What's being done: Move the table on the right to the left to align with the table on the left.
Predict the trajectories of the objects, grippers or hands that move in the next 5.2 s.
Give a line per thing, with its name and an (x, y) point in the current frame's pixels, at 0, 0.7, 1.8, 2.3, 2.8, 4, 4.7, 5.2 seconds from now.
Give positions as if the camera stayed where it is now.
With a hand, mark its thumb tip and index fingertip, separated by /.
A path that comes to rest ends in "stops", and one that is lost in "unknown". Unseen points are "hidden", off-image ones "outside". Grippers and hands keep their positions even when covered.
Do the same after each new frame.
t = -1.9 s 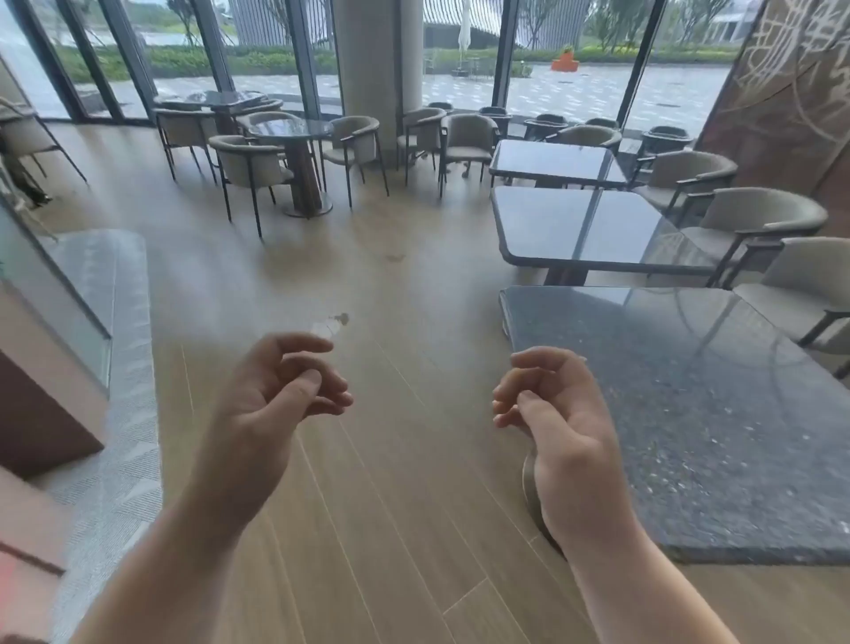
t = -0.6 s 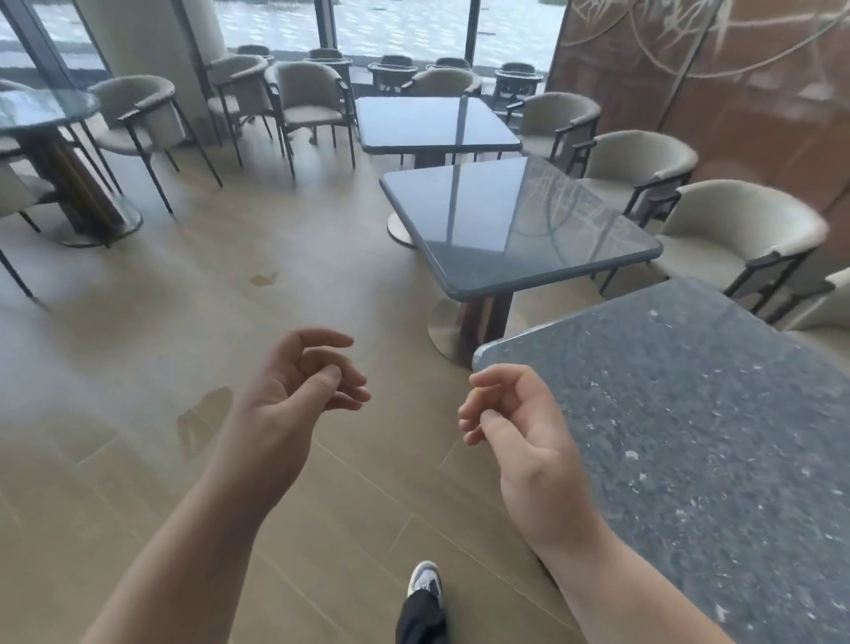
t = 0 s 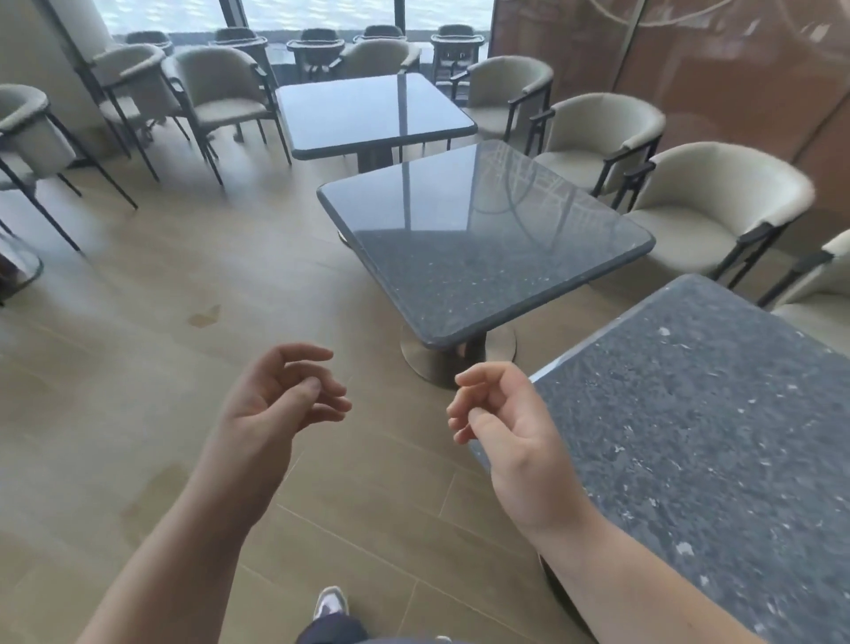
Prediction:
square gray speckled stone table: (717, 458) (717, 458) (717, 458) (717, 458) (740, 512) (720, 485) (720, 477) (720, 477)
left hand: (310, 383)/(330, 357) (408, 310)/(425, 305) (501, 416)/(492, 430) (508, 423)/(497, 439) (506, 425)/(491, 435) (499, 368)/(482, 379) (476, 350)/(480, 353) (488, 321)/(495, 327)
right hand: (475, 415)/(456, 387) (469, 370)/(467, 345) (513, 465)/(498, 466) (517, 469)/(503, 471) (518, 467)/(502, 474) (498, 402)/(482, 409) (489, 387)/(483, 395) (510, 411)/(520, 406)

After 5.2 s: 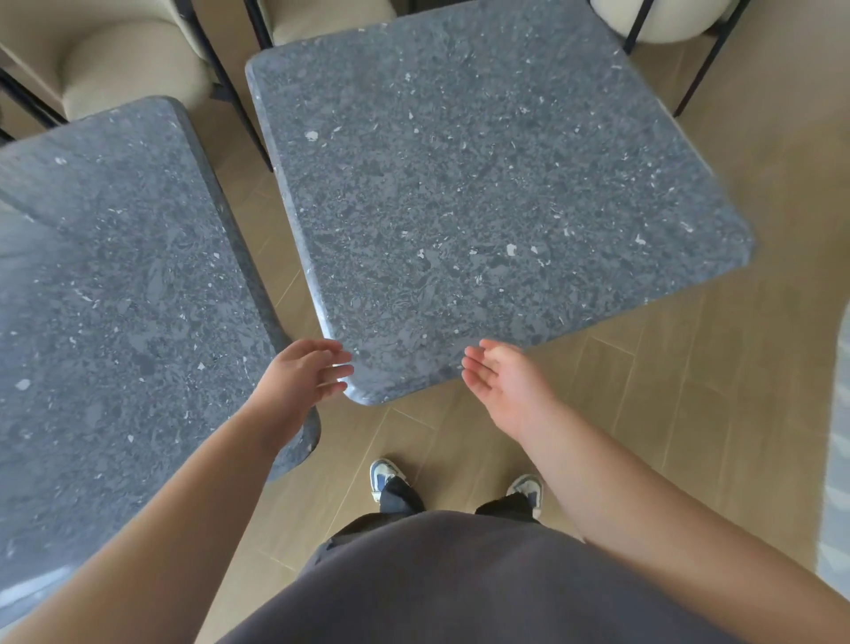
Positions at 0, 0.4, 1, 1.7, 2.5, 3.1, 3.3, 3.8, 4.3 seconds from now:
left hand: (327, 361)/(340, 353) (534, 329)/(557, 321) outside outside outside outside outside outside outside
right hand: (485, 357)/(477, 343) (721, 361)/(719, 337) outside outside outside outside outside outside outside

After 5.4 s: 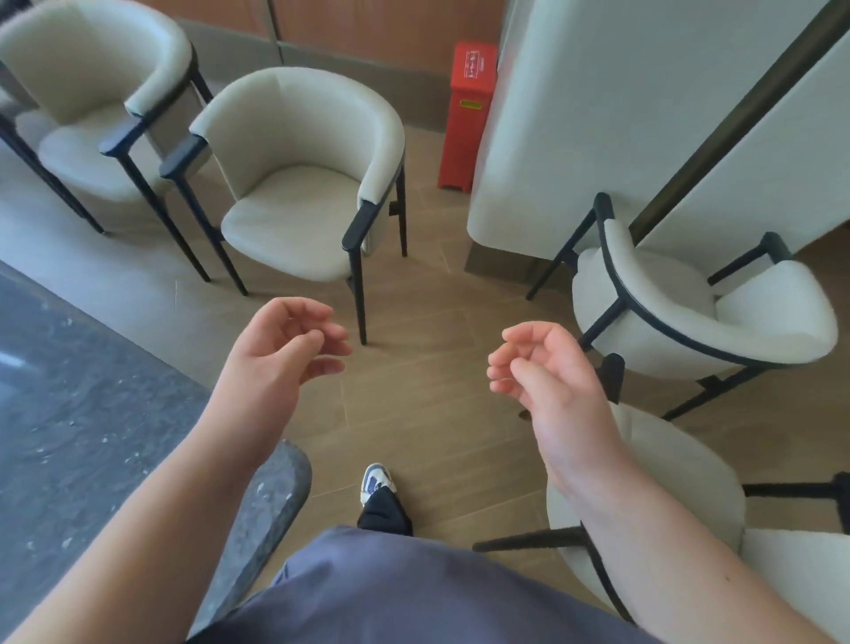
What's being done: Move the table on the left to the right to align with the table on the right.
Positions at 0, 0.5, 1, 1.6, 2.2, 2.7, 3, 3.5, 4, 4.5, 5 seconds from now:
left hand: (310, 341)/(331, 319) (231, 234)/(243, 215) (220, 161)/(220, 145) (128, 144)/(123, 119) outside outside outside outside outside outside outside
right hand: (517, 368)/(501, 340) (391, 208)/(373, 187) (341, 101)/(323, 92) (246, 75)/(225, 64) (40, 52)/(5, 40) outside outside outside outside outside outside

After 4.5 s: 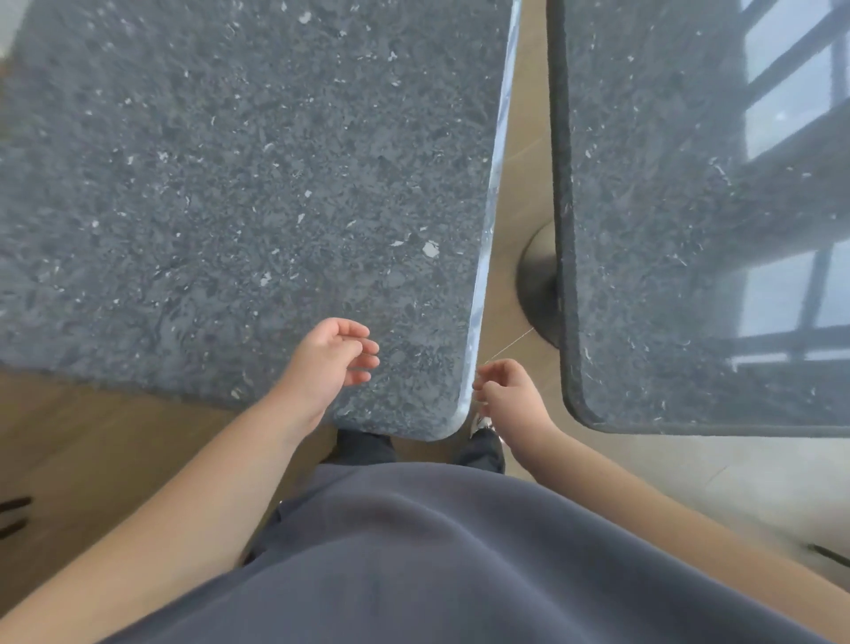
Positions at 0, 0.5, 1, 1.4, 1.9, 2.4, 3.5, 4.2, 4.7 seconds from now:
square gray speckled stone table: (246, 166) (246, 166) (252, 201) (253, 188) (247, 186) (262, 185) (282, 183) (281, 180) (273, 168)
left hand: (350, 348)/(365, 337) (382, 437)/(386, 437) (358, 391)/(377, 396) (340, 383)/(363, 390) (340, 381)/(363, 391) (371, 372)/(395, 381) (432, 343)/(449, 352) (439, 339)/(456, 352) (419, 383)/(427, 387)
right hand: (490, 392)/(477, 376) (480, 433)/(482, 434) (434, 405)/(420, 412) (427, 396)/(419, 402) (425, 398)/(422, 405) (456, 382)/(451, 389) (520, 342)/(507, 355) (527, 338)/(513, 351) (511, 371)/(509, 368)

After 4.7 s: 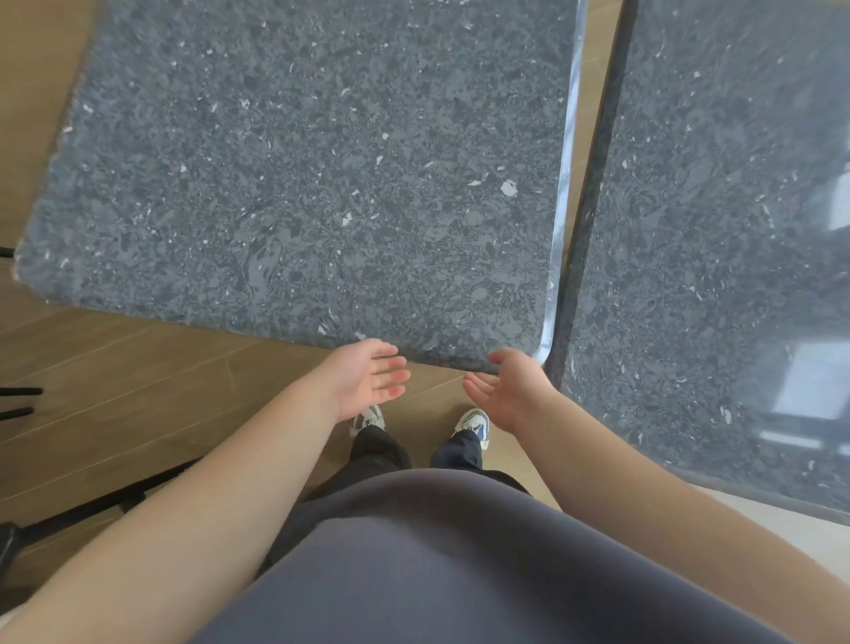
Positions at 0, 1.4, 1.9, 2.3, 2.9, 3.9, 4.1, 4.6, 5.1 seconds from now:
left hand: (389, 350)/(398, 357) outside outside outside outside outside outside outside outside
right hand: (485, 362)/(487, 361) outside outside outside outside outside outside outside outside

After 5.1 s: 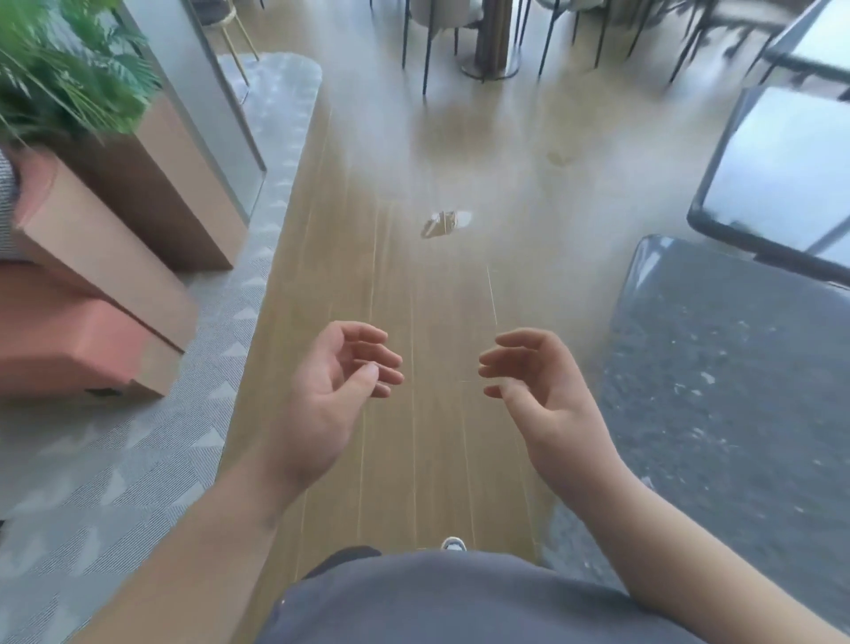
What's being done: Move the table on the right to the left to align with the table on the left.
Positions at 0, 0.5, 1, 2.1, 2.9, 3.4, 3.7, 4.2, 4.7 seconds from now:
square gray speckled stone table: (764, 438) (764, 438) (764, 438) (764, 438) (764, 438) (788, 436) (780, 444) (770, 448) (777, 435)
left hand: (368, 366)/(382, 343) (352, 205)/(366, 188) (398, 140)/(414, 137) (653, 122)/(670, 119) (657, 221)/(652, 227) (664, 245)/(650, 254) (668, 252)/(658, 260) (664, 255)/(652, 267) (675, 246)/(671, 251)
right hand: (507, 384)/(497, 346) (447, 235)/(447, 210) (461, 166)/(466, 147) (673, 169)/(688, 153) (637, 235)/(645, 238) (649, 272)/(641, 277) (656, 285)/(651, 287) (650, 291)/(652, 284) (657, 282)/(663, 272)

